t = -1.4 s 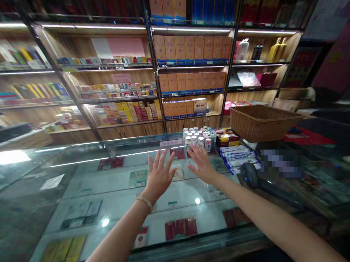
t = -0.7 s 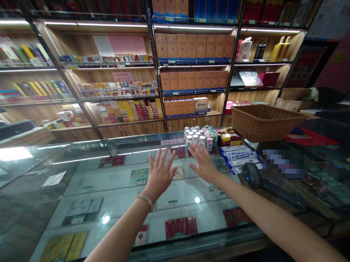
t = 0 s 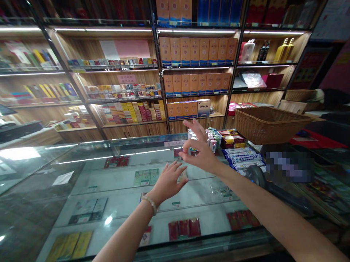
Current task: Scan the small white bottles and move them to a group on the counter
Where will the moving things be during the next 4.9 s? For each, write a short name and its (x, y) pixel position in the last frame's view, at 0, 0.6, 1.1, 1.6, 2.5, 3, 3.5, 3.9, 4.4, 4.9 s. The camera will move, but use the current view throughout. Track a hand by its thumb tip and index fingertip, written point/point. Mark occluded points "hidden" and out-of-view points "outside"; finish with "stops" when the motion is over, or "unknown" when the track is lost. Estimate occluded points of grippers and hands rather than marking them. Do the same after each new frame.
small white-capped bottle: (193, 143) (193, 143) (193, 143) (193, 143) (193, 143) (193, 143) (193, 143) (193, 143) (194, 145) (195, 151)
left hand: (187, 180)/(187, 168) (187, 182)/(188, 167) (187, 182)/(186, 169) (184, 173)/(184, 169) (186, 166)/(184, 150) (192, 147)/(191, 136) (193, 143)/(191, 137) (193, 142)/(191, 137) (193, 141)/(191, 138) (195, 145)/(191, 142)
right hand: (182, 151)/(187, 154) (199, 172)/(196, 157) (204, 179)/(202, 164) (246, 189)/(233, 183) (225, 192)/(214, 174) (200, 178)/(197, 165) (202, 175)/(200, 163) unknown

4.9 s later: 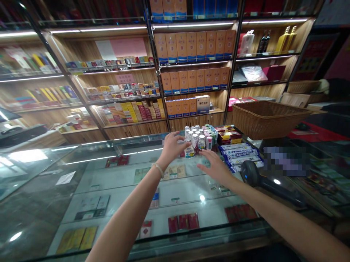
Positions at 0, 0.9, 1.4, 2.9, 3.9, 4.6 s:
small white-capped bottle: (189, 149) (187, 159) (190, 158) (186, 159) (188, 158) (187, 161)
left hand: (190, 143)/(185, 140) (187, 155)/(183, 153) (187, 154)/(183, 146) (188, 170)/(181, 150) (190, 171)/(182, 149) (185, 167)/(180, 149)
right hand: (199, 164)/(199, 154) (189, 170)/(189, 164) (189, 166)/(191, 164) (191, 168)/(193, 165) (191, 168)/(190, 165) (191, 171)/(190, 167)

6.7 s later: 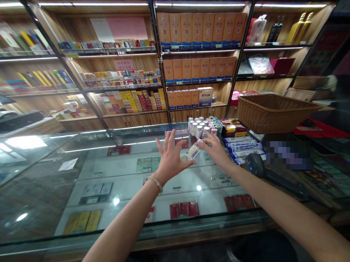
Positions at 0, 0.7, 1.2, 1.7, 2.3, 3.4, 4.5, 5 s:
small white-capped bottle: (194, 151) (189, 151) (191, 148) (192, 149) (194, 152) (182, 144) stops
black handheld barcode scanner: (261, 170) (261, 170) (261, 170) (260, 169) (263, 162) (211, 160) (214, 160) (230, 149)
left hand: (195, 163)/(185, 143) (191, 156)/(184, 148) (190, 154)/(184, 147) (191, 155)/(185, 147) (193, 157)/(187, 149) (182, 150)/(175, 142) stops
right hand: (197, 142)/(198, 145) (197, 144)/(197, 148) (243, 155)/(242, 140) (264, 179)/(260, 164) (263, 172)/(263, 161) (204, 173)/(207, 174) (207, 171)/(209, 166) (223, 161)/(224, 148)

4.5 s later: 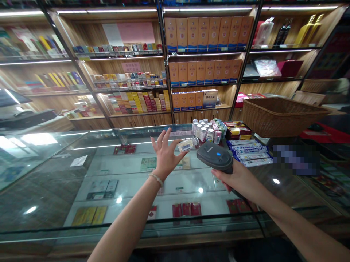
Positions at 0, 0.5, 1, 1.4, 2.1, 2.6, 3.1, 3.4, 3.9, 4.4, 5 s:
black handheld barcode scanner: (219, 161) (233, 151) (243, 157) (245, 169) (245, 170) (245, 169) (245, 169) (244, 173) stops
right hand: (212, 172)/(213, 167) (227, 162)/(228, 150) (249, 165)/(246, 156) (252, 174)/(248, 166) (254, 177)/(247, 167) (254, 176)/(248, 165) (259, 173)/(250, 161) (255, 165)/(250, 149) (225, 153)/(225, 140) (196, 147)/(198, 142) (194, 141)/(195, 138)

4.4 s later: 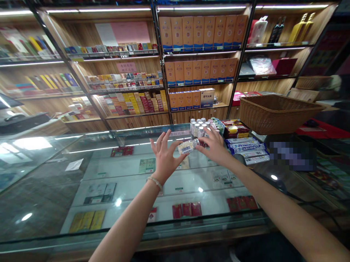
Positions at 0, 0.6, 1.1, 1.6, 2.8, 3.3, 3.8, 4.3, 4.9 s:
small white-capped bottle: (188, 146) (185, 144) (187, 142) (184, 144) (145, 152) (143, 149) (139, 142) (138, 137) (139, 136)
left hand: (187, 153)/(181, 144) (186, 150)/(179, 143) (187, 152)/(183, 142) (185, 153)/(182, 146) (148, 158)/(147, 154) (144, 155)/(144, 151) (141, 147)/(140, 144) (139, 142)/(139, 140) unknown
right hand: (194, 146)/(196, 142) (192, 141)/(193, 138) (190, 140)/(189, 137) (186, 142)/(183, 140) (151, 153)/(152, 153) (148, 152)/(149, 151) (144, 144)/(145, 143) (143, 139)/(144, 140) (144, 140)/(144, 140)

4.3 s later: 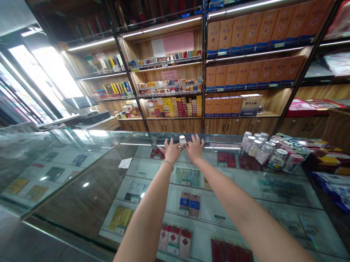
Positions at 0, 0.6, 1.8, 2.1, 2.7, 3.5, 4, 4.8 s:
right hand: (187, 145)/(187, 145) (187, 145)/(187, 145) (188, 146)/(187, 144) (188, 146)/(187, 144) (188, 146)/(188, 142) (187, 145)/(194, 135) (193, 148)/(196, 137) (240, 175)/(237, 161)

